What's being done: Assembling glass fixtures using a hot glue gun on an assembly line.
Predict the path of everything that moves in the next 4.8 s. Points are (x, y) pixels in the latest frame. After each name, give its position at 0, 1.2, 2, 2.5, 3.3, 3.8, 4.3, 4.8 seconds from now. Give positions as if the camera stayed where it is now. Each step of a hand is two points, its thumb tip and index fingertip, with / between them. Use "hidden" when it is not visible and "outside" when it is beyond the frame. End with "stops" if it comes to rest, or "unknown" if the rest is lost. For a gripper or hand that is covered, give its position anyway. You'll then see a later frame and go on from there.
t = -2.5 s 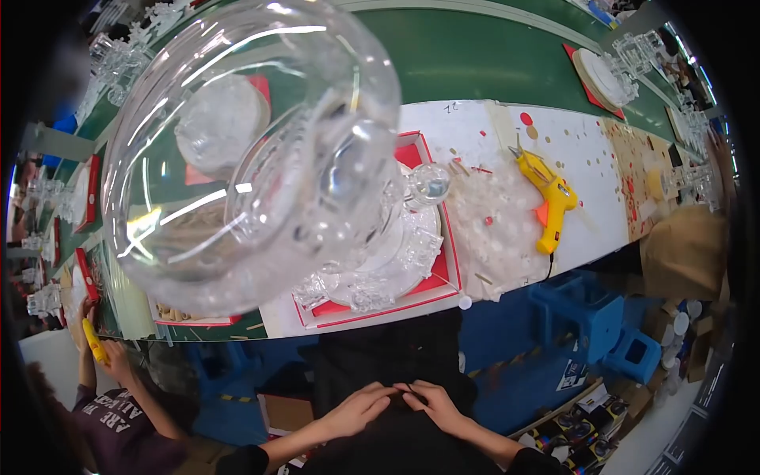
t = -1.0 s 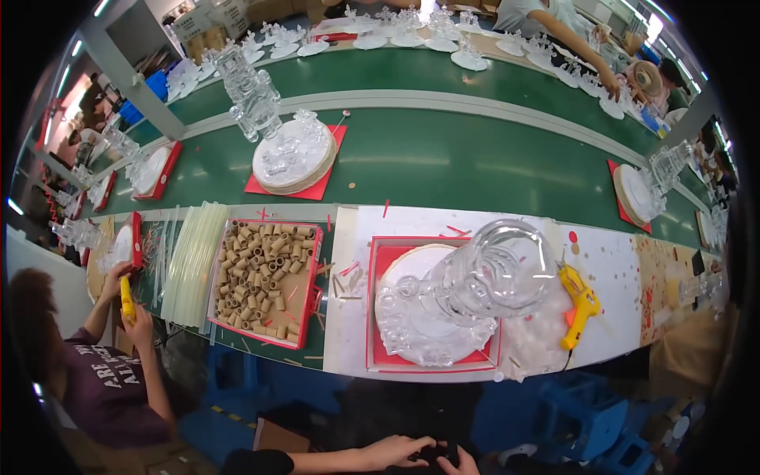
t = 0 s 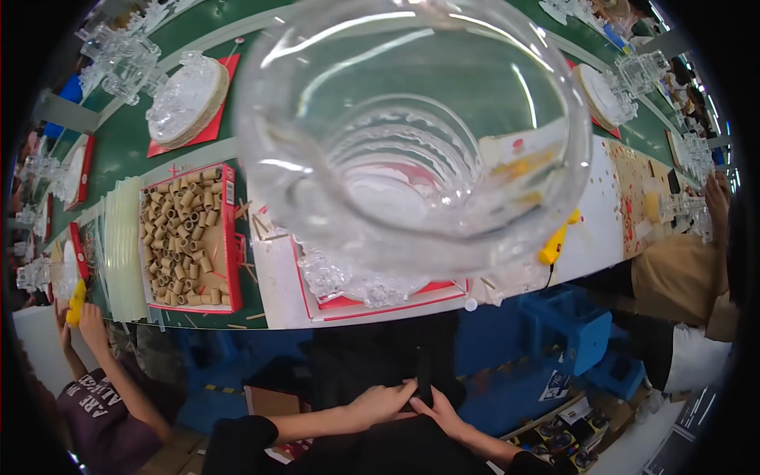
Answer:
yellow hot glue gun: (562, 217) (562, 217) (562, 217) (562, 217) (565, 210) (600, 296) (548, 352) (492, 397)
left hand: (415, 413)/(416, 381) (410, 416)/(417, 382) (408, 413)/(417, 378) (392, 415)/(408, 396) (228, 236)/(210, 211) (221, 225)/(213, 217) (227, 284)/(235, 273) (361, 356)/(358, 332)
right hand: (410, 400)/(407, 383) (411, 419)/(408, 386) (399, 415)/(399, 378) (424, 406)/(423, 374) (558, 235)/(558, 235) (553, 298)/(558, 269) (491, 367)/(499, 321) (471, 411)/(453, 367)

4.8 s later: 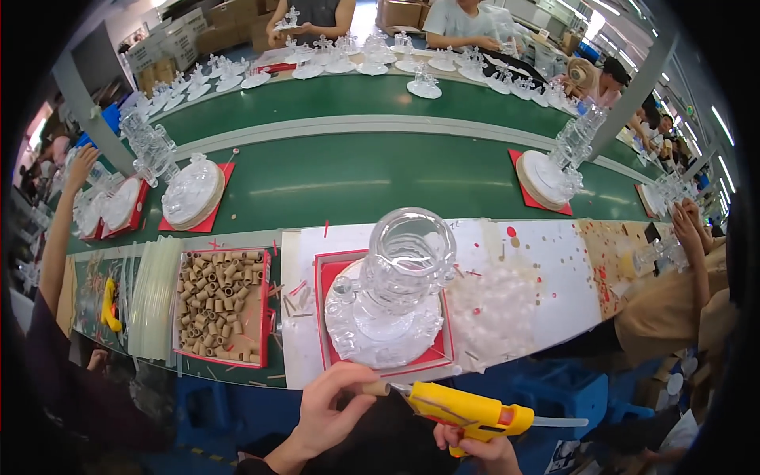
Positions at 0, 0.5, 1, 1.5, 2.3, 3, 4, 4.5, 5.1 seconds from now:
yellow hot glue gun: (475, 413) (477, 415) (479, 410) (473, 408) (536, 302) stops
small brown cardboard tube: (376, 388) (380, 384) (382, 386) (376, 382) (402, 386) (464, 370) (451, 370) (450, 370) (442, 369)
small white plastic cap: (458, 369) (458, 369) (458, 369) hidden hidden (450, 371) (443, 369) (442, 371) (433, 369)
left hand: (373, 396)/(373, 374) (376, 390)/(381, 371) (378, 391)/(381, 373) (374, 387)/(377, 370) (400, 396)/(404, 378) (449, 398)/(450, 369) (438, 378)/(444, 360) (437, 379)/(444, 361) (428, 375)/(437, 360)
right hand: (464, 445)/(446, 411) (467, 447)/(445, 414) (467, 443)/(449, 412) (463, 441)/(444, 409) (549, 345)/(559, 332) (472, 372)/(472, 367) (453, 377)/(457, 366) (450, 377)/(454, 366) (535, 334)/(541, 331)

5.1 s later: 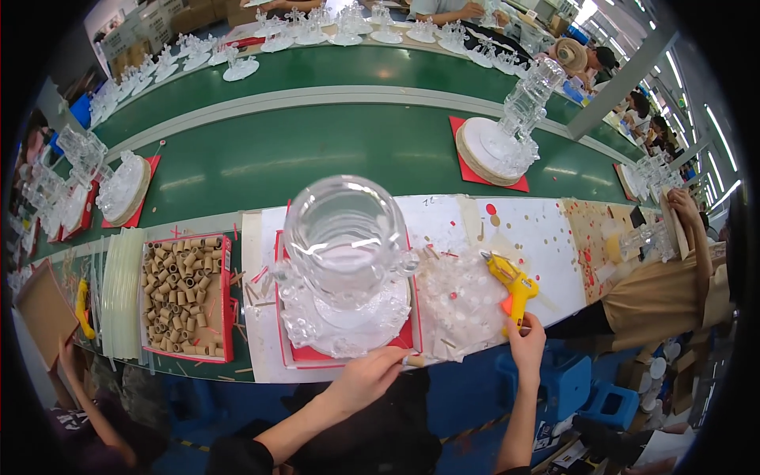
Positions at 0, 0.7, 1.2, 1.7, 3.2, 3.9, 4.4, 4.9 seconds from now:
yellow hot glue gun: (517, 284) (507, 356) (486, 377) (487, 372) (488, 375) (495, 373) (505, 358) (496, 343)
small brown cardboard tube: (416, 360) (401, 353) (402, 353) (403, 353) (407, 352) (405, 348) (401, 346) hidden
small white plastic cap: (406, 360) (391, 352) (392, 352) (393, 352) (396, 353) (393, 351) hidden hidden
left hand: (401, 367)/(410, 351) (386, 359)/(392, 341) (384, 360)/(392, 341) (386, 360)/(394, 342) (392, 362)/(395, 344) (393, 360)/(394, 340) (390, 356)/(388, 348) (385, 362)/(394, 351)
right hand: (517, 319)/(524, 315) (489, 412)/(487, 369) (485, 418)/(470, 393) (483, 414)/(469, 391) (480, 417)/(470, 396) (482, 414)/(477, 393) (492, 398)/(484, 377) (481, 380)/(475, 359)

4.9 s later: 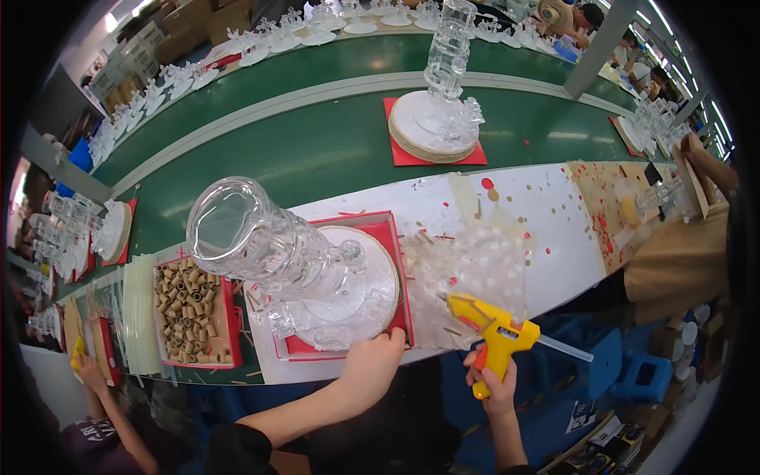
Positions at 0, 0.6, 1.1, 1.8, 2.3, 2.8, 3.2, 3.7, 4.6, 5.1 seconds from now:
clear glass fixture on white base in red tray: (327, 283) (327, 283) (327, 283) (289, 199) (258, 149) (223, 171) stops
yellow hot glue gun: (499, 330) (506, 273) (497, 265) (501, 269) (509, 266) (523, 237) (520, 228) (529, 233) (507, 270) (508, 278)
empty red cardboard tray: hidden hidden hidden hidden hidden (289, 464) (294, 468) (291, 468) (171, 337) (375, 309)
left hand: (385, 356)/(393, 345) (394, 351)/(399, 346) (393, 348)/(397, 343) (254, 80)/(186, 30) (240, 126)/(204, 101) (325, 466)/(323, 465) (310, 447)/(303, 453) (296, 445)/(296, 449) (255, 411)/(245, 409) (313, 313)/(314, 309)
right hand: (484, 371)/(480, 347) (483, 297)/(487, 280) (472, 293)/(478, 278) (474, 294)/(484, 277) (480, 288)/(490, 271) (509, 260)/(513, 249) (514, 246)/(510, 237) (510, 259)/(513, 244) (485, 294)/(492, 275) (486, 304)/(496, 281)

